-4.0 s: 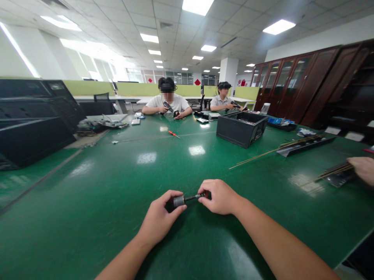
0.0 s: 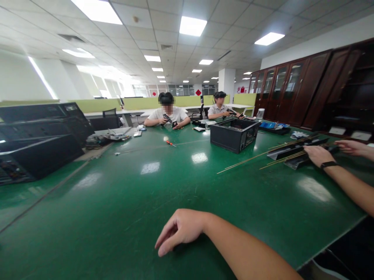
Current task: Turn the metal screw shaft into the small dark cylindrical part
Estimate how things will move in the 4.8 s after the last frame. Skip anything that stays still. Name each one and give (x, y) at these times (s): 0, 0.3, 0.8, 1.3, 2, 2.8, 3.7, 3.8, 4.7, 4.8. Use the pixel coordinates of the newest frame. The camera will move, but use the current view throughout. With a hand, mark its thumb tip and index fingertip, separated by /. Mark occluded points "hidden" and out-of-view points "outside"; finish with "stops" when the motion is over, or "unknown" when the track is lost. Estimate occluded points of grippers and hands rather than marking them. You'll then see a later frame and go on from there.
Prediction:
dark cylindrical part with metal screw shaft: hidden hidden hidden (140, 214) (175, 204) stops
right hand: (158, 261)/(154, 251) (159, 265)/(154, 250) (159, 268)/(154, 251) (174, 223)/(170, 212) (184, 210)/(182, 200) (180, 210)/(179, 203) stops

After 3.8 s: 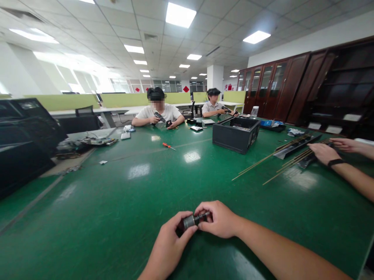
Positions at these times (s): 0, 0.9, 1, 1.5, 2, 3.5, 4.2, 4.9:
right hand: (200, 228)/(196, 219) (201, 227)/(196, 221) (201, 226)/(196, 220) (199, 226)/(197, 222) (200, 228)/(198, 223) (201, 227)/(201, 225) stops

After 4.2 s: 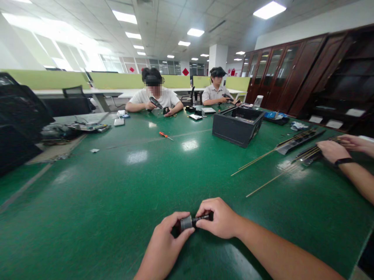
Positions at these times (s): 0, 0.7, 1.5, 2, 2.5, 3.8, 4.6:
dark cylindrical part with metal screw shaft: (189, 222) (189, 222) (188, 222) (186, 222) (186, 222) (183, 223) (181, 225)
left hand: (190, 229)/(190, 217) (190, 228)/(189, 216) (190, 227)/(189, 217) (189, 228)/(188, 217) (190, 229)/(188, 218) (187, 229)/(185, 218) (186, 230)/(183, 219)

